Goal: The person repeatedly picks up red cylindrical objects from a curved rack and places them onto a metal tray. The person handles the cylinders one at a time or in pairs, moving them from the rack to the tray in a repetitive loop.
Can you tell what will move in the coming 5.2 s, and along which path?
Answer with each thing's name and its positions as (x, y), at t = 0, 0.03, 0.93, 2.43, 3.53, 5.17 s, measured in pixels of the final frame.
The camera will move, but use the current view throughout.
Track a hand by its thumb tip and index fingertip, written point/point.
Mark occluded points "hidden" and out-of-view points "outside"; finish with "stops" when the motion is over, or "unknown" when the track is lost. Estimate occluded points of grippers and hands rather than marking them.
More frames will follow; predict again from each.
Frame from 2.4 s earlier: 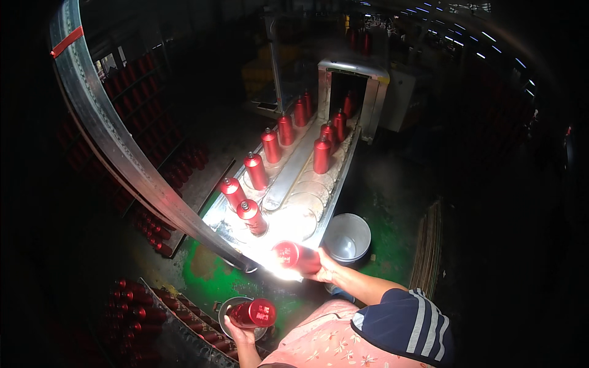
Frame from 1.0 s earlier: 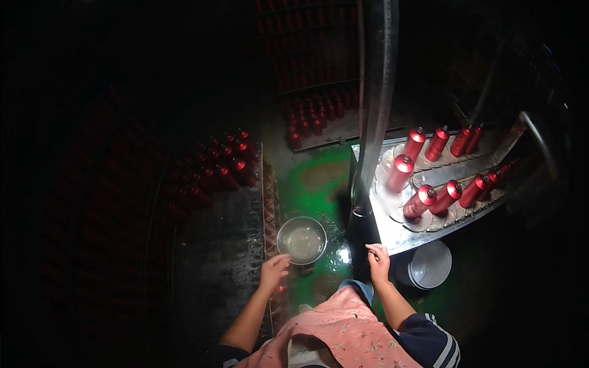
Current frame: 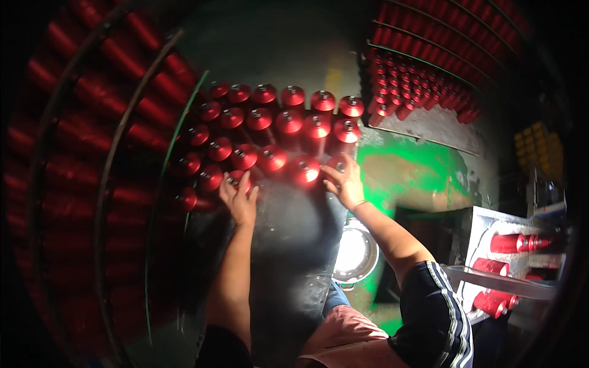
red metal bottle: (237, 183) (239, 183) (324, 285) (359, 315) (503, 247) hidden
red metal bottle: (335, 171) (337, 171) (389, 238) (464, 341) (509, 290) hidden
red metal bottle: (193, 201) (193, 201) (193, 201) hidden hidden (188, 258)
left hand: (258, 189)/(251, 172) (257, 190)/(250, 174) (319, 283)/(336, 279) (360, 303)/(372, 303) (504, 247)/(512, 235) (193, 258)/(178, 247)
right hand: (330, 182)/(327, 166) (329, 183)/(326, 167) (417, 247)/(399, 241) (469, 349)/(466, 340) (502, 294)/(510, 286) (298, 212)/(289, 192)

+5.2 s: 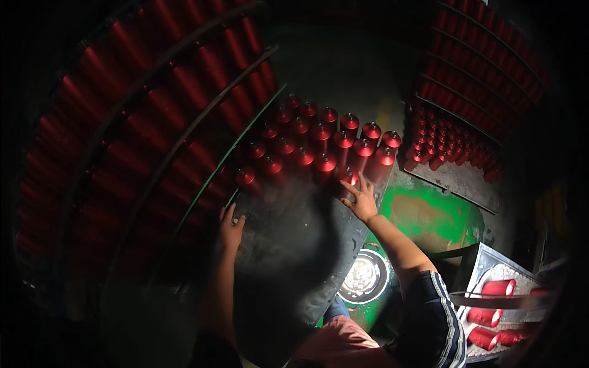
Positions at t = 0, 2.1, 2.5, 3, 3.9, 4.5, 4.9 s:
red metal bottle: (234, 222) (359, 247) (364, 297) (486, 338) hidden hidden hidden
red metal bottle: (348, 179) (439, 272) (446, 354) (495, 352) hidden hidden hidden
left hand: (244, 218)/(234, 206) (361, 258)/(377, 257) (362, 284)/(376, 287) (482, 346)/(492, 334) (377, 314)/(380, 310) (323, 260)/(326, 255) (371, 192)/(369, 180)
right hand: (345, 205)/(344, 187) (446, 286)/(431, 277) (459, 356)/(455, 345) (494, 350)/(503, 345) (459, 348)/(466, 342) (459, 256)/(461, 244) (457, 233)/(456, 231)

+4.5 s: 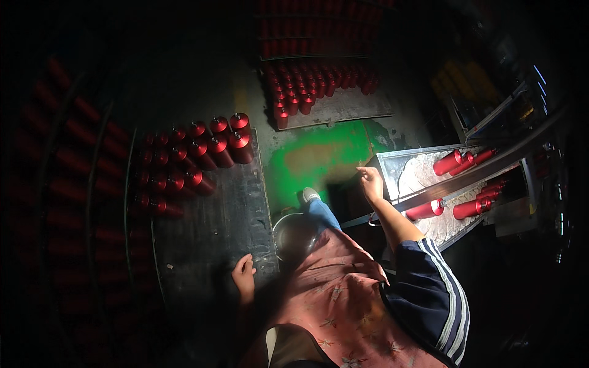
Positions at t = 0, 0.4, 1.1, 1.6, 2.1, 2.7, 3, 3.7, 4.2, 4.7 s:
red metal bottle: (241, 146) (241, 146) hidden hidden (245, 147) (324, 193) (349, 260) (355, 267) (401, 138) (510, 171)
red metal bottle: (240, 125) (240, 125) (240, 125) (240, 125) (243, 123) (274, 141) (302, 192) (306, 196) (304, 130) (404, 135)
left hand: (249, 260)/(249, 254) (247, 181)/(239, 172) (248, 154)/(243, 148) (258, 155)/(252, 145) (262, 147)/(250, 141) (329, 223)/(318, 228) (352, 254)/(336, 250) (361, 254)/(346, 250) (423, 161)/(413, 174) (519, 172)/(522, 176)
right hand: (364, 179)/(358, 169) (353, 158)/(352, 156) (344, 108)/(339, 102) (273, 91)/(264, 90) (261, 126)/(247, 129) (259, 126)/(248, 134) (292, 187)/(299, 204) (335, 199)/(325, 212) (296, 119)/(304, 133) (415, 125)/(412, 150)

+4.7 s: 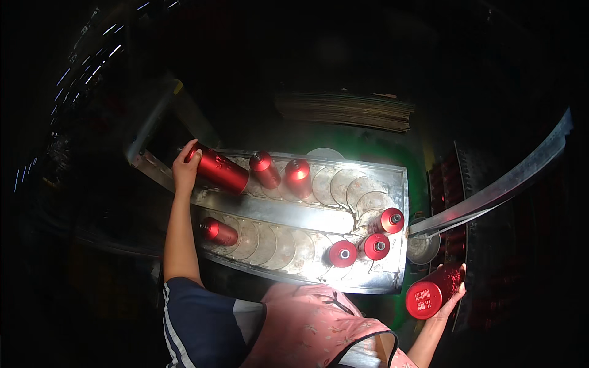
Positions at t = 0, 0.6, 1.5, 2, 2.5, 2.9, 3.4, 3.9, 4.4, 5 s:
red metal bottle: (219, 170) (208, 159) hidden hidden hidden hidden hidden hidden hidden hidden
red metal bottle: (435, 291) (290, 172) hidden hidden hidden hidden hidden hidden hidden hidden
red metal bottle: (490, 303) (490, 303) (490, 303) (488, 301) (479, 271) (453, 214) (455, 202) (453, 226) (405, 285) (266, 169)
red metal bottle: (487, 320) (487, 320) (487, 320) (484, 318) (480, 314) (495, 255) (492, 231) (481, 271) (438, 327) (328, 203)
left hand: (203, 151)/(199, 142) (200, 155)/(198, 147) (471, 299)/(479, 294) (477, 309)/(487, 307) (480, 253)/(481, 246) (448, 213)/(450, 222) (450, 204)/(456, 212) (447, 218)/(453, 227) (403, 249)/(405, 245) (272, 164)/(268, 150)
right hand: (462, 284)/(462, 264) (286, 178)/(281, 165) (477, 319)/(487, 315) (475, 315)/(484, 312) (481, 321)/(485, 317) (494, 259)/(491, 250) (489, 233)/(489, 224) (479, 270)/(479, 261) (445, 323)/(442, 315) (342, 209)/(346, 189)

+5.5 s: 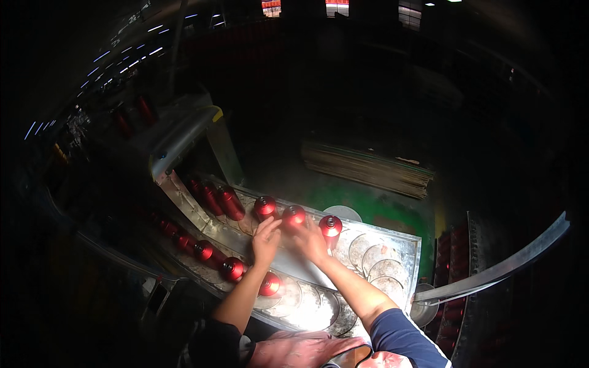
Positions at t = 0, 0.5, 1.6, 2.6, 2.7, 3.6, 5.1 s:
red metal bottle: hidden hidden (482, 360) (460, 285) (458, 281) (446, 322) (249, 205)
red metal bottle: hidden hidden outside (497, 308) (501, 302) (460, 355) (276, 217)
left hand: (281, 233)/(282, 222) (431, 342)/(436, 338) (473, 366)/(480, 366) (461, 289)/(463, 290) (460, 286)/(461, 287) (449, 300)/(451, 302) (253, 234)/(254, 224)
right hand: (298, 242)/(295, 226) outside/(436, 367) outside (497, 311)/(492, 303) (501, 303)/(497, 295) (464, 349)/(463, 343) (271, 229)/(265, 213)

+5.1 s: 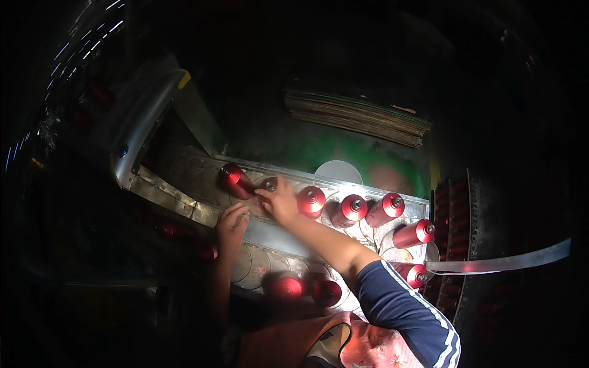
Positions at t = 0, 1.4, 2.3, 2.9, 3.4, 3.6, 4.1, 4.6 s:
red metal bottle: (491, 305) (491, 305) (491, 305) (490, 303) (485, 300) (483, 302) (460, 266) (462, 238)
red metal bottle: (497, 332) (497, 332) (497, 332) (492, 330) (489, 332) (486, 332) (507, 292) (513, 265)
left hand: (248, 218)/(247, 206) (403, 207)/(401, 190) (456, 290)/(456, 285) (482, 310)/(490, 308) (481, 306)/(486, 301) (483, 298)/(485, 289) (461, 254)/(462, 255) (462, 241)/(466, 247)
right hand: (266, 205)/(257, 189) (430, 360)/(432, 356) (472, 337)/(478, 333) (478, 329)/(484, 326) (476, 333)/(484, 329) (479, 336)/(483, 332) (494, 289)/(491, 283) (494, 265)/(493, 259)

